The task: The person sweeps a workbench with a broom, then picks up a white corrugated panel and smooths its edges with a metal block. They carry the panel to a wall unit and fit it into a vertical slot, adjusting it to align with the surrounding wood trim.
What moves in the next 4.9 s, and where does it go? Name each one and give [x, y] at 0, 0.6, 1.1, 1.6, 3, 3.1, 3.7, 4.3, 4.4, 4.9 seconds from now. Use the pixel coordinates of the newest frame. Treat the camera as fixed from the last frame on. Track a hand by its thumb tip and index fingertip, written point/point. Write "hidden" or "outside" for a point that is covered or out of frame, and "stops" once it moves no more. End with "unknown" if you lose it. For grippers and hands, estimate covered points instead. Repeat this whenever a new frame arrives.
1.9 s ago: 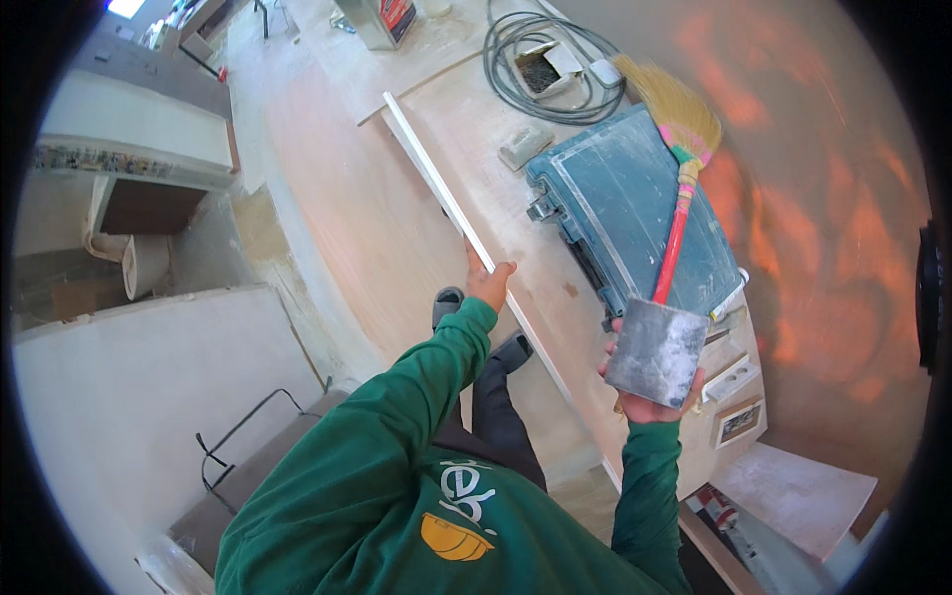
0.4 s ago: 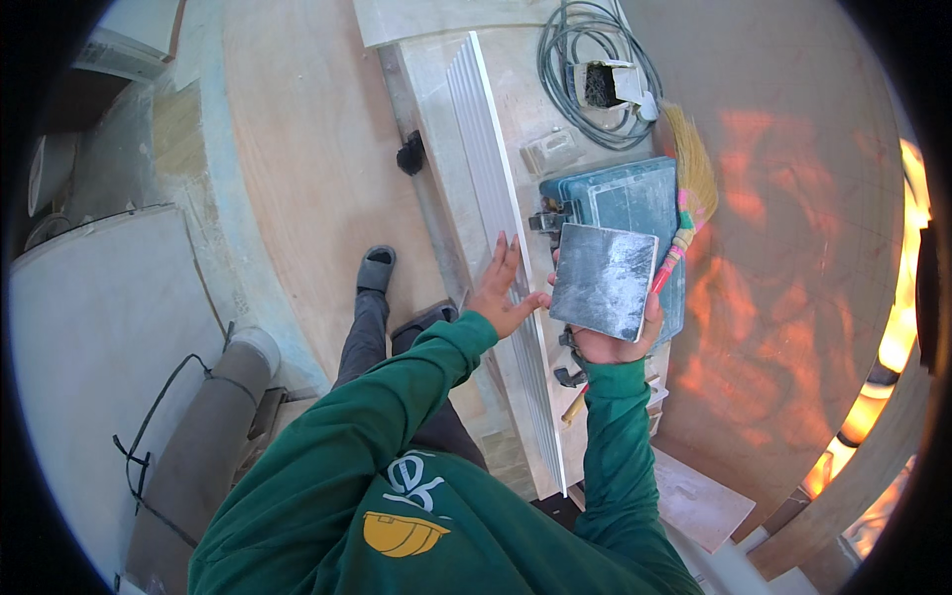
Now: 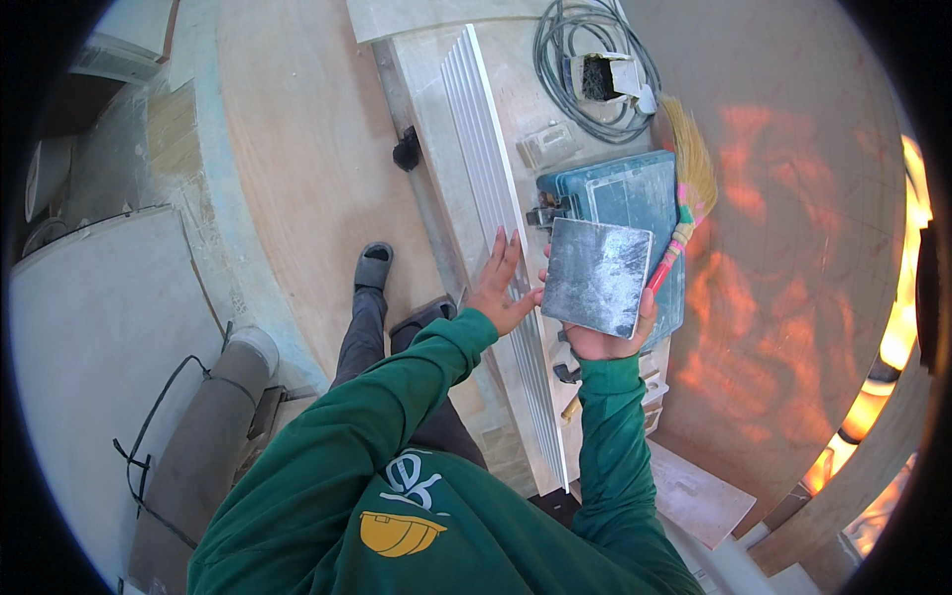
white corrugated panel: [506, 271] [504, 266] [504, 252] [506, 245] [510, 238] stops
square metal-faced sanding block: [597, 277] [537, 222] [543, 253] [540, 251] [499, 53] [493, 37] [479, 11] [484, 7] [494, 41] [510, 89]
left hand: [539, 297]/[514, 233] [542, 301]/[504, 232] [539, 312]/[515, 241] [542, 315]/[517, 239] [548, 321]/[516, 241] [548, 323]/[517, 242] unknown
right hand: [658, 290]/[593, 234] [514, 259]/[540, 201] [516, 282]/[542, 228] [513, 274]/[539, 219] [474, 89]/[501, 35] [470, 65]/[497, 13] [457, 39]/outside [469, 45]/outside [473, 73]/[495, 20] [484, 121]/[510, 69]

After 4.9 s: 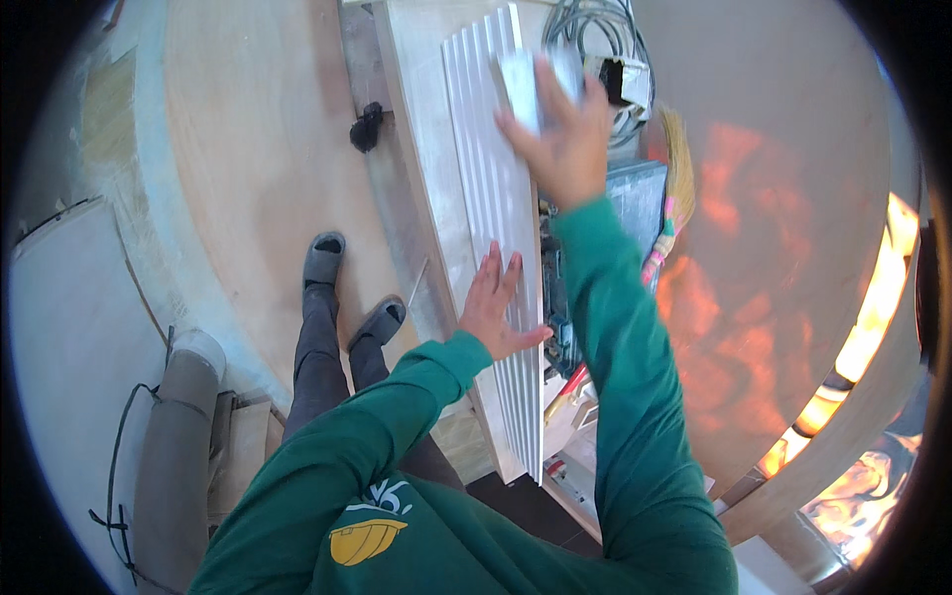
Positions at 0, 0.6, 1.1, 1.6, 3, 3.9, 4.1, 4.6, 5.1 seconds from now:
white corrugated panel: [506, 250] [506, 277] [507, 246] [515, 293] [503, 319] [520, 387] [518, 401] [507, 395] [500, 397]
square metal-faced sanding block: [540, 89] [556, 265] [555, 353] [536, 282] [530, 267] [540, 413] [539, 460] [536, 464] [538, 472]
left hand: [546, 333]/[515, 253] [488, 252]/[464, 180] [549, 124]/[517, 105] [538, 111]/[502, 89] [542, 107]/[497, 83] [501, 337]/[506, 321] [502, 332]/[510, 320] [496, 317]/[505, 307] [492, 318]/[504, 309]
right hand: [502, 121]/[544, 65] [523, 296]/[561, 246] [522, 379]/[557, 343] [495, 309]/[550, 269] [485, 277]/[549, 257] [512, 413]/[554, 411] [522, 452]/[547, 458] [517, 459]/[541, 464] [523, 464]/[544, 472]

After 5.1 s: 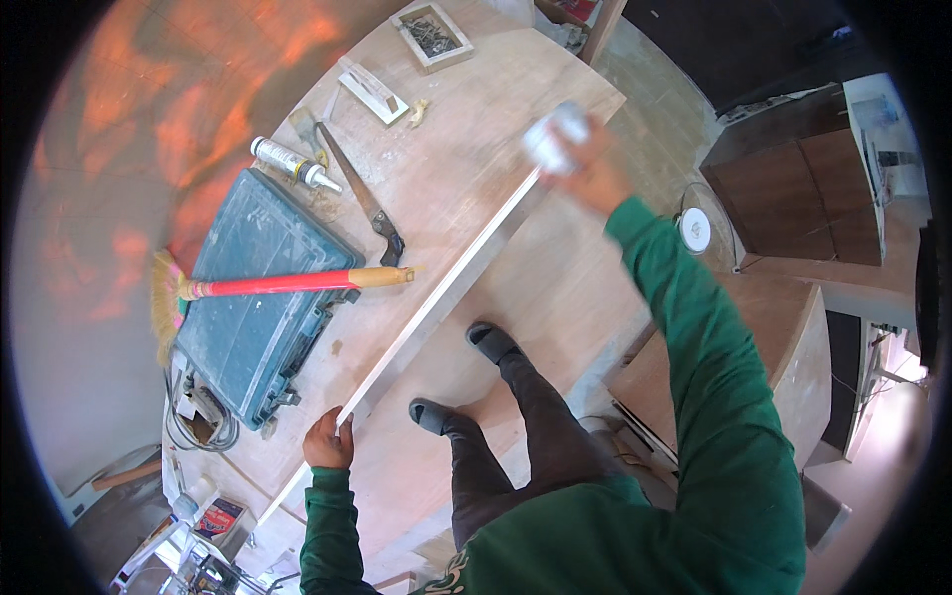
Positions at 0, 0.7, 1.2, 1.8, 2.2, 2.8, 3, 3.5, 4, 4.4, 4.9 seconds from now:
white corrugated panel: [431, 312] [414, 281] [453, 295] hidden hidden hidden hidden hidden hidden hidden outside
square metal-faced sanding block: [555, 137] [583, 131] hidden hidden hidden hidden hidden hidden hidden hidden hidden
left hand: [349, 420]/[339, 410] [318, 402]/[293, 409] [345, 481]/[324, 487] [299, 578]/[275, 541] unknown
right hand: [544, 176]/[549, 125] [569, 141]/[596, 115] [628, 178]/[580, 153] unknown

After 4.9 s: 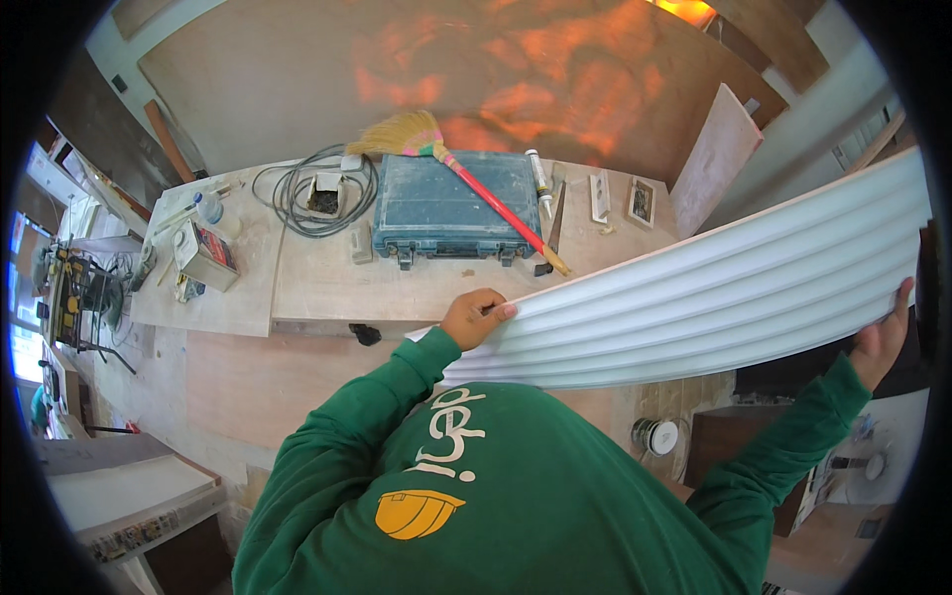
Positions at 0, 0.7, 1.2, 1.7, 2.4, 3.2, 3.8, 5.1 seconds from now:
white corrugated panel: [684, 309] [417, 197] [351, 54] [393, 63] [392, 87] [350, 108] [257, 196] [356, 5]
square metal-faced sanding block: hidden hidden [667, 312] [667, 312] [667, 312] [667, 312] [666, 295] outside
left hand: [511, 311]/[503, 312] [565, 199]/[519, 169] [524, 130]/[526, 79] [277, 63]/[264, 22] [234, 53]/[238, 27] [223, 23]/[232, 18] [139, 55]/[140, 53] outside/[281, 9]
right hand: [905, 291]/[888, 258] [717, 313]/[719, 301] [518, 217]/[510, 226] [500, 187]/[480, 185] [547, 363]/[555, 378] [576, 402]/[589, 404] [641, 307]/[666, 307] outside

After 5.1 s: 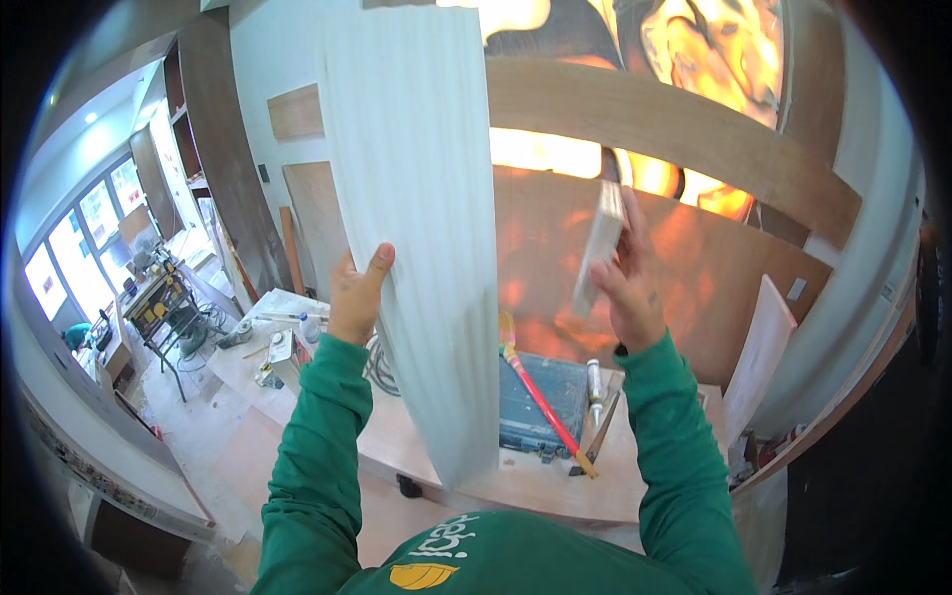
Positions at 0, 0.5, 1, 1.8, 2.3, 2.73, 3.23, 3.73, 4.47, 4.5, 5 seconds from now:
white corrugated panel: [431, 253] [431, 246] [438, 236] [449, 268] [437, 258] [436, 251] [431, 267] [412, 292] [420, 333] [419, 334] [430, 349]
square metal-faced sanding block: [601, 245] [533, 4] [513, 22] [524, 357] [511, 122] [523, 341] [512, 238] [536, 460] [516, 463] [515, 463] [506, 449]
left hand: [391, 242]/[388, 237] [398, 248]/[401, 245] [404, 251]/[399, 248] [399, 252]/[395, 242] [392, 253]/[378, 235] [392, 250]/[379, 231] [381, 254]/[365, 239] [373, 285]/[365, 265] [385, 351]/[388, 339] stops
right hand: [600, 265]/[626, 192] outside outside [511, 391]/[527, 330] [524, 96]/[519, 55] [515, 367]/[525, 306] [510, 258]/[517, 183] [528, 464]/[531, 451] [516, 464]/[511, 466] [516, 463]/[510, 467] [507, 454]/[509, 454]

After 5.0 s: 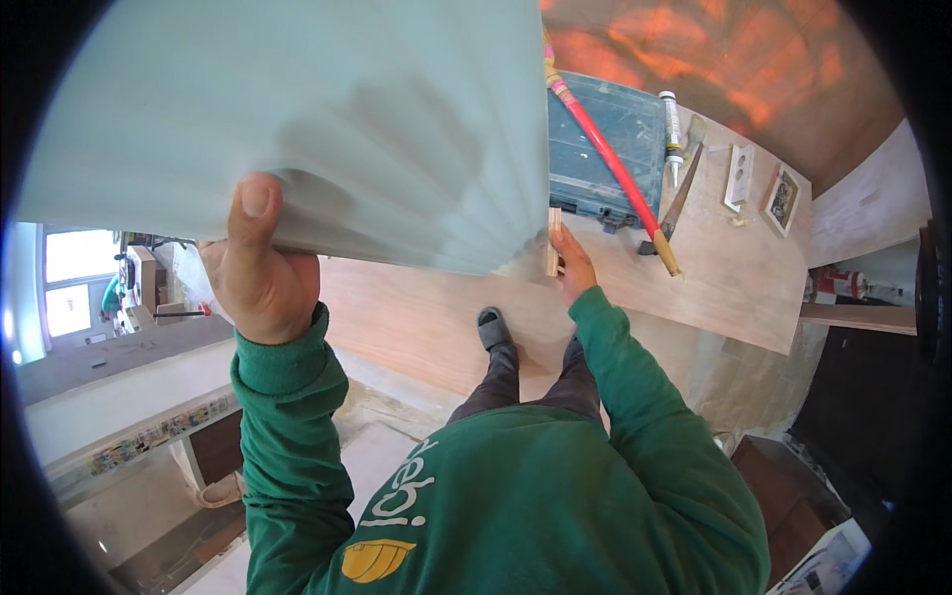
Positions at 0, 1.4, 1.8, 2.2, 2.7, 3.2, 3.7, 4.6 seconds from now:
white corrugated panel: [350, 126] [338, 56] [325, 54] [291, 10] outside outside hidden outside
square metal-faced sanding block: [555, 242] outside [562, 224] [554, 135] hidden hidden hidden [716, 260]
left hand: [229, 193]/[247, 145] [286, 135]/[288, 104] [286, 121]/[284, 91] [296, 124]/[291, 95] [338, 143]/[339, 110] [347, 163]/[352, 130] [362, 180]/[365, 141] [342, 173]/[331, 139]

